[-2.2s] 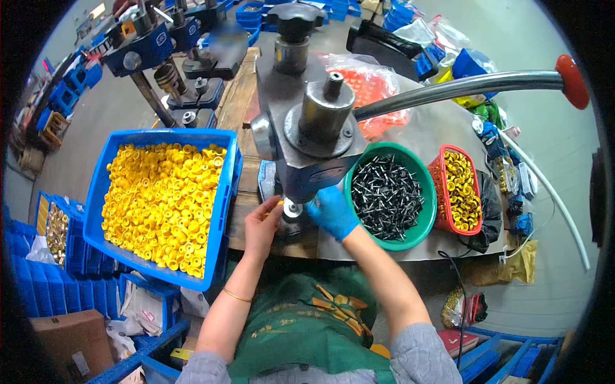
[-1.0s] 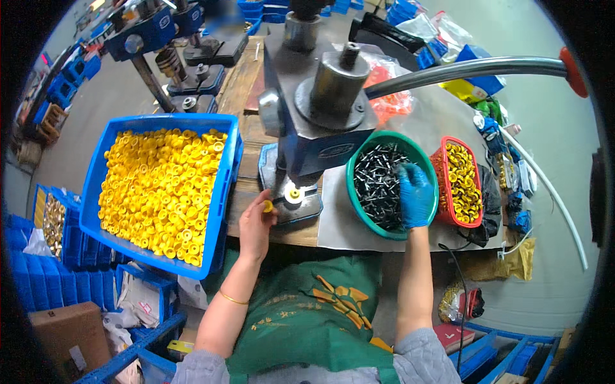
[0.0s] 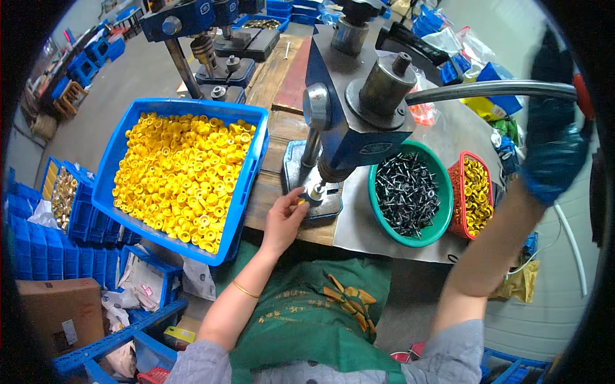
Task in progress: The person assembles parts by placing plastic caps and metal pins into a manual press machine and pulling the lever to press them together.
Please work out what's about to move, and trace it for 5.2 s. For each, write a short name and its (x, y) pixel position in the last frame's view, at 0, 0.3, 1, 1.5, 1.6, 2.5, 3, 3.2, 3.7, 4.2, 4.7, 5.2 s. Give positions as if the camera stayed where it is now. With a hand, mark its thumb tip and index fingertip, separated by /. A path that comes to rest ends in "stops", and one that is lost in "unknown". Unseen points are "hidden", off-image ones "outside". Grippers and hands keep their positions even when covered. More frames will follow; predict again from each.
steel press lever with red knob: (500, 88) (451, 193) (503, 95) (503, 95) (503, 95) (501, 114) (493, 164) (492, 90) stops
yellow plastic cap: hidden hidden hidden (334, 189) (331, 188) (321, 189) (321, 189) (321, 189) hidden hidden hidden hidden
yellow plastic cap: (302, 202) (308, 199) (300, 190) (320, 192) (318, 192) hidden hidden hidden hidden hidden hidden hidden
black metal pin: (318, 189) (318, 189) (320, 190) (340, 192) (338, 192) (320, 193) (320, 193) (320, 193) hidden hidden hidden hidden
yellow plastic cap: hidden hidden hidden hidden hidden hidden hidden hidden hidden hidden (186, 134) (305, 196)
left hand: (305, 205)/(302, 191) (313, 203)/(309, 188) (300, 194)/(298, 186) (315, 200)/(313, 189) (309, 201)/(305, 189) (316, 202)/(313, 190) (315, 203)/(311, 191) (301, 206)/(300, 193) (264, 191)/(263, 177) (204, 148)/(206, 142) (186, 138)/(185, 126) (310, 199)/(306, 188)
right hand: (581, 120)/(563, 78) (472, 283)/(501, 220) (323, 200)/(322, 191) (330, 199)/(339, 178) (331, 200)/(337, 181) (550, 174)/(552, 158) (506, 241)/(516, 209) (396, 155)/(397, 154) (368, 150)/(364, 143) (417, 146)/(415, 133) (420, 216)/(419, 206) (408, 213)/(408, 203)

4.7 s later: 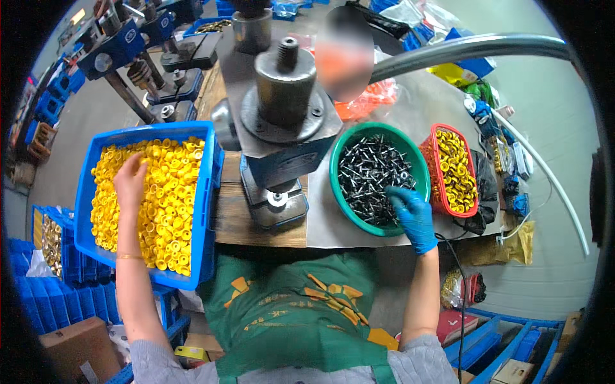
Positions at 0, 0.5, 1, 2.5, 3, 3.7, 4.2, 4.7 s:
steel press lever with red knob: (476, 45) (476, 45) (476, 45) (394, 197) (457, 61) (457, 61) (457, 61) (430, 166)
yellow plastic cap: (144, 161) (265, 204) (279, 194) hidden hidden (300, 193) (285, 193) (282, 194)
black metal pin: hidden (369, 191) (296, 192) (277, 198) (277, 198) (304, 196) (283, 198) (282, 198)
yellow plastic cap: hidden hidden hidden (258, 205) (260, 203) (277, 195) hidden hidden
left hand: (145, 165)/(141, 154) (270, 205)/(264, 196) (281, 201)/(278, 187) (264, 207)/(263, 196) (265, 203)/(265, 194) (279, 202)/(274, 190) (268, 209)/(262, 197) (267, 204)/(263, 194)
right hand: (393, 202)/(391, 191) (377, 203)/(376, 192) (305, 190)/(301, 183) (410, 271)/(417, 203) (355, 162)/(356, 159) (295, 200)/(301, 181) (283, 200)/(287, 190) (480, 236)/(487, 186)

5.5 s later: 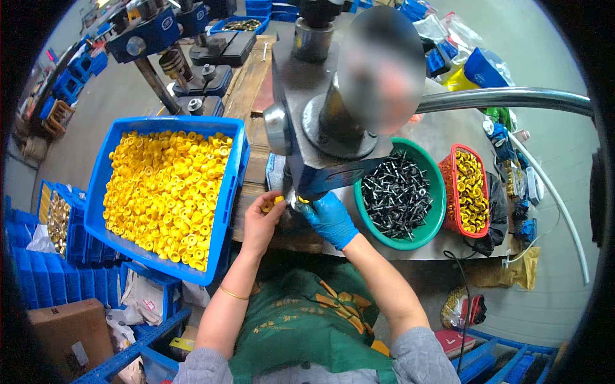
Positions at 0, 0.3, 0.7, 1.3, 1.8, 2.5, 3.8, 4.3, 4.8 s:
steel press lever with red knob: (509, 97) (509, 97) (509, 97) (509, 97) (509, 97) (406, 212) (496, 89) (496, 89) (403, 210)
yellow plastic cap: (304, 199) (376, 92) hidden hidden hidden hidden hidden hidden hidden
black metal pin: (304, 203) (375, 97) hidden hidden hidden hidden hidden hidden hidden
yellow plastic cap: (279, 200) (300, 202) (303, 202) (303, 202) hidden hidden (303, 195) (300, 201) (300, 201)
yellow plastic cap: (266, 206) (277, 204) (293, 201) (289, 205) (283, 209) (282, 205) hidden hidden hidden
black metal pin: hidden hidden hidden (322, 195) (305, 196) (298, 200) (301, 200) (299, 205) (299, 205)
yellow plastic cap: hidden hidden (280, 205) (275, 212) (269, 216) (270, 213) (267, 217) (268, 213) hidden
left hand: (284, 204)/(281, 195) (302, 208)/(294, 203) (298, 208)/(290, 203) (291, 212)/(286, 200) (286, 215)/(281, 203) (289, 208)/(287, 200) (277, 211)/(278, 199) (276, 213)/(280, 203) (276, 203)/(279, 194)
right hand: (307, 202)/(308, 194) (369, 102)/(376, 97) (389, 198)/(388, 189) (339, 198)/(339, 190) (315, 198)/(318, 191) (408, 278)/(419, 217) (303, 205)/(306, 185) (342, 174)/(345, 154) (406, 273)/(414, 219)

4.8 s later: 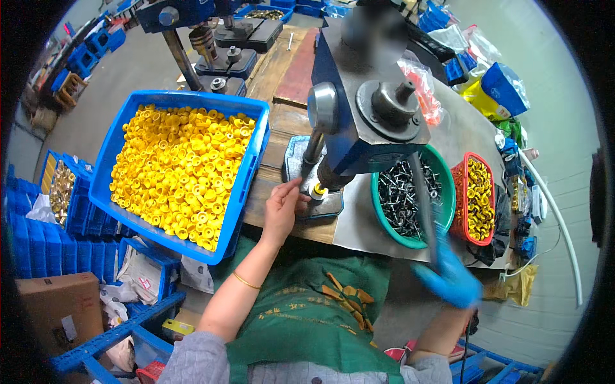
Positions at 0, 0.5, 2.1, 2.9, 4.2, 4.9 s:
steel press lever with red knob: (425, 206) (517, 96) (517, 96) (517, 96) (475, 171) (516, 102)
black metal pin: hidden hidden (409, 214) (332, 188) (319, 186) (336, 191)
left hand: (296, 188)/(299, 180) (305, 188)/(305, 179) (197, 147)/(201, 135) (306, 202)/(303, 187) (312, 198)/(316, 191) (312, 193)/(308, 182)
right hand: (419, 271)/(431, 219) (358, 190)/(357, 181) (411, 220)/(411, 209) (338, 188)/(338, 184) (484, 230)/(488, 212) (341, 185)/(344, 170)

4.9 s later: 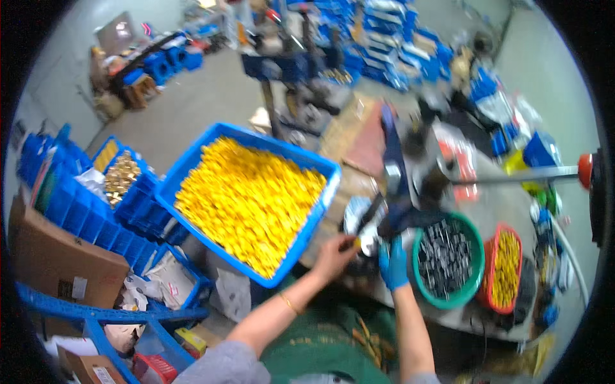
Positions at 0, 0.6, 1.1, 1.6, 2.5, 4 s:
steel press lever with red knob: (519, 176) (519, 176) (519, 176) (498, 236) (520, 181) (520, 181)
yellow plastic cap: hidden (387, 253) (375, 245) (375, 247) (375, 245) hidden
black metal pin: (381, 251) (392, 256) (373, 249) (374, 251) (375, 248) hidden
yellow plastic cap: hidden hidden (351, 251) (366, 256) (337, 250) (355, 238)
left hand: (360, 250)/(358, 240) (366, 253)/(366, 239) (351, 258)/(349, 244) (373, 263)/(370, 250) (341, 256)/(340, 243) (353, 246)/(351, 235)
right hand: (385, 247)/(390, 235) (381, 258)/(390, 247) (371, 252)/(377, 252) (462, 378)/(470, 366) (374, 251)/(377, 245) (422, 178)/(424, 181)

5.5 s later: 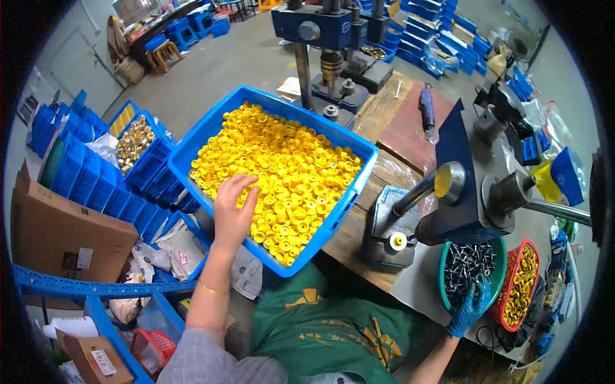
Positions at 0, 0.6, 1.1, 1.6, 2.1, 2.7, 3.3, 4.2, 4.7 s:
steel press lever with red knob: (562, 211) (562, 211) (562, 211) (562, 211) (477, 285) (567, 209) (567, 209) (567, 209) (529, 255)
yellow plastic cap: (398, 241) (398, 241) (398, 241) (398, 241) hidden hidden (410, 244) (399, 237) (400, 242)
black metal pin: hidden (415, 245) (406, 238) (399, 241) (399, 241) (396, 239) (416, 248) (397, 240) (398, 245)
yellow plastic cap: hidden hidden (301, 191) (344, 252) (368, 251) (371, 239) (392, 237) hidden hidden
yellow plastic cap: hidden hidden hidden hidden hidden (359, 239) (366, 240) (376, 242) (384, 245)
left hand: (258, 191)/(257, 181) (287, 169)/(288, 161) (296, 189)/(300, 183) (345, 250)/(352, 243) (364, 245)/(373, 240) (377, 245)/(377, 235) (390, 245)/(392, 233) (379, 249)/(377, 236) (384, 249)/(384, 238)
right hand: (472, 286)/(476, 280) (421, 255)/(423, 249) (400, 242)/(404, 241) (541, 232)/(543, 209) (458, 326)/(492, 283) (392, 248)/(396, 239) (404, 248)/(415, 246) (394, 243)/(399, 241) (557, 309)/(569, 263)

